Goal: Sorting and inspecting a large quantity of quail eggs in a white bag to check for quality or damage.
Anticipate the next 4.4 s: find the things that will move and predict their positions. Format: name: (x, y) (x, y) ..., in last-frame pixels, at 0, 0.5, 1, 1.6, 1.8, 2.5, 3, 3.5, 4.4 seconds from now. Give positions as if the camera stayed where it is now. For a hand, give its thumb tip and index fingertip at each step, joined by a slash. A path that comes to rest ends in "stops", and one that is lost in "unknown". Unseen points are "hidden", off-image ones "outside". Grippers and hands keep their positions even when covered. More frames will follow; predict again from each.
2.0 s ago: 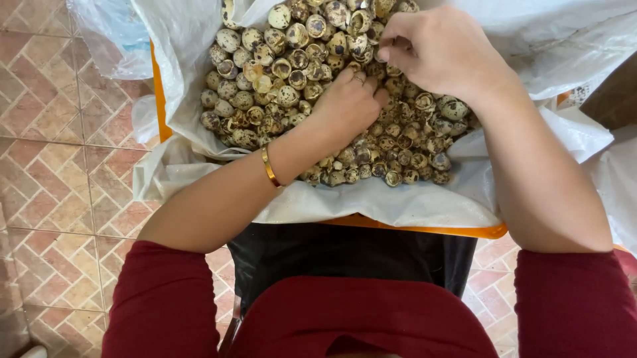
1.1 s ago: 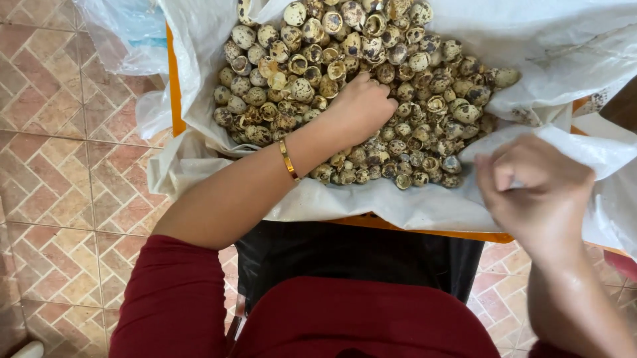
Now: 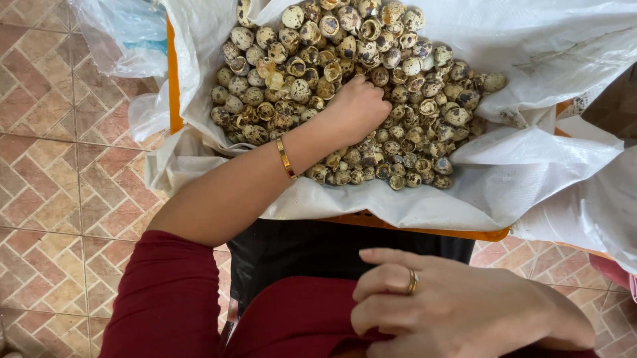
handful of speckled quail eggshells: hidden hidden hidden hidden hidden hidden (377, 72) (351, 33) (355, 58)
left hand: (369, 122)/(372, 119) (366, 120)/(370, 120) (363, 115)/(371, 118) (361, 121)/(365, 123) (362, 122)/(367, 124) (372, 105)/(366, 123) (370, 75)/(367, 61) (375, 30)/(362, 40) (358, 26)/(362, 42)
right hand: outside/(384, 351) (492, 354)/outside outside (410, 244)/(401, 255) (428, 296)/(443, 332) (414, 83)/(399, 81) (375, 47)/(354, 60) (405, 22)/(391, 46) (395, 37)/(392, 66)

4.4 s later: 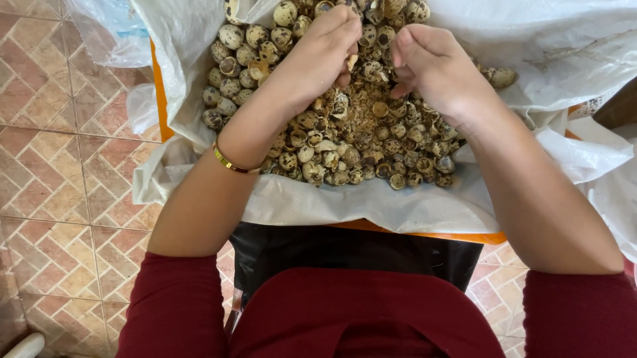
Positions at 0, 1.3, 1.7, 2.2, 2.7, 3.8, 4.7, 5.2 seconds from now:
handful of speckled quail eggshells: (351, 58) (383, 45) (407, 41) (373, 51) (384, 40) (370, 62) (407, 44) hidden
left hand: (355, 23)/(359, 40) (374, 41)/(384, 45) (370, 21)/(368, 58) (370, 42)/(378, 43) (367, 41)/(385, 45) outside/(382, 25) (371, 30)/(382, 19) (375, 34)/(379, 50)
right hand: (395, 35)/(392, 66) (390, 42)/(386, 39) (404, 18)/(419, 64) (385, 65)/(380, 51) (409, 21)/(388, 27) (390, 46)/(365, 49) (407, 17)/(389, 30) (401, 36)/(374, 36)

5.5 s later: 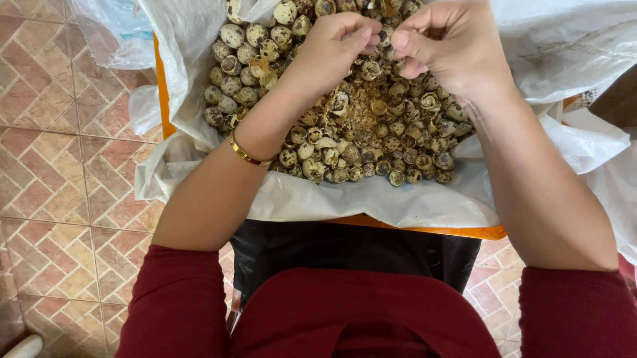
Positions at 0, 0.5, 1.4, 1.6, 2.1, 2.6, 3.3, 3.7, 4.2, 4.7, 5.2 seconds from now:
clump of crushed eggshell fragments: hidden hidden hidden hidden hidden hidden hidden hidden hidden (394, 103) (373, 84)
left hand: (371, 31)/(382, 27) (376, 30)/(385, 35) (369, 124)/(389, 113) (375, 127)/(382, 115) (374, 144)/(385, 126) (362, 145)/(378, 131) (327, 149)/(320, 144) (323, 125)/(319, 131) (330, 119)/(319, 117) (390, 22)/(408, 66) (397, 47)/(406, 63)
right hand: (389, 36)/(394, 41) (399, 29)/(384, 19) (392, 32)/(397, 38) (400, 17)/(420, 58) (392, 21)/(400, 49) (393, 37)/(391, 39) (396, 139)/(402, 141) (352, 153)/(338, 99) (362, 158)/(327, 134) (383, 132)/(377, 114) (400, 70)/(399, 69)

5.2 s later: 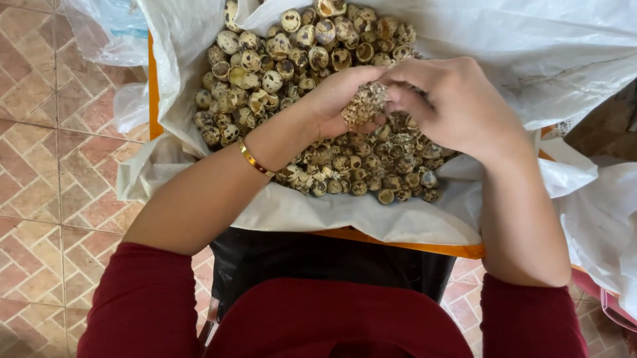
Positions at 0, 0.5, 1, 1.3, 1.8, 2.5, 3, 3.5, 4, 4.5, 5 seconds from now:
clump of crushed eggshell fragments: (364, 103) (360, 108) (363, 103) (365, 100) (369, 94) (396, 61) (394, 82) (394, 72) (400, 82) hidden hidden
left hand: (389, 71)/(397, 87) (393, 72)/(378, 108) (383, 73)/(357, 114) (376, 78)/(370, 110) (349, 40)/(387, 65) (378, 31)/(387, 33) (365, 31)/(374, 42) (360, 36)/(373, 46) (377, 47)/(377, 60) (363, 72)/(369, 89) (357, 211)/(340, 186)
right hand: (391, 94)/(390, 93) (377, 133)/(378, 117) (413, 132)/(405, 144) (406, 132)/(391, 139) (385, 89)/(383, 51) (394, 44)/(384, 46) (393, 43)/(387, 87) (395, 43)/(377, 54) (404, 55)/(378, 64) (416, 40)/(400, 79) (467, 120)/(453, 96)

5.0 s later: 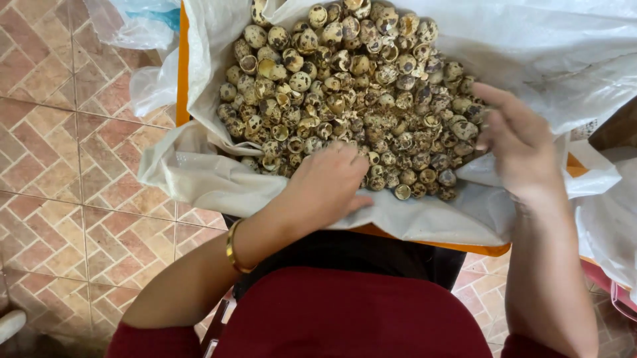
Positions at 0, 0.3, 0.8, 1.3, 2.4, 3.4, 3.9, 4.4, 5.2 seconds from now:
left hand: (373, 200)/(357, 175) (369, 194)/(352, 181) (407, 95)/(402, 95) (393, 91)/(405, 76) (372, 108)/(392, 110) (405, 47)/(393, 51) (398, 61)/(394, 61) (389, 45)/(396, 47) (395, 57)/(404, 67)
right hand: (490, 112)/(476, 88) (505, 104)/(487, 93) (465, 139)/(464, 160) (443, 115)/(462, 138) (427, 55)/(411, 47) (388, 76)/(395, 25) (388, 76)/(391, 20) (409, 60)/(394, 58) (412, 56)/(400, 62)

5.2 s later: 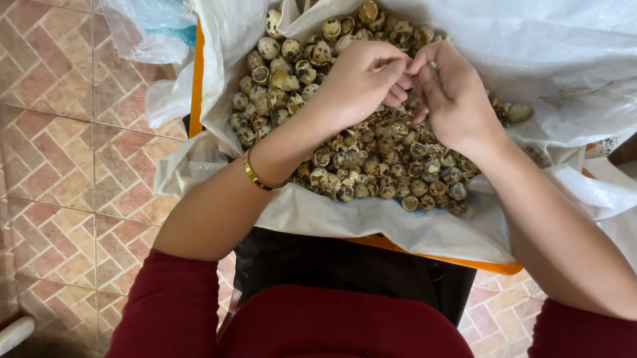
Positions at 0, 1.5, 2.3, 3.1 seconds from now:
left hand: (405, 71)/(414, 80) (339, 90)/(346, 95) (365, 94)/(350, 81) (409, 53)/(416, 81)
right hand: (422, 69)/(410, 76) (421, 73)/(402, 73) (419, 77)/(416, 113) (413, 73)/(411, 88)

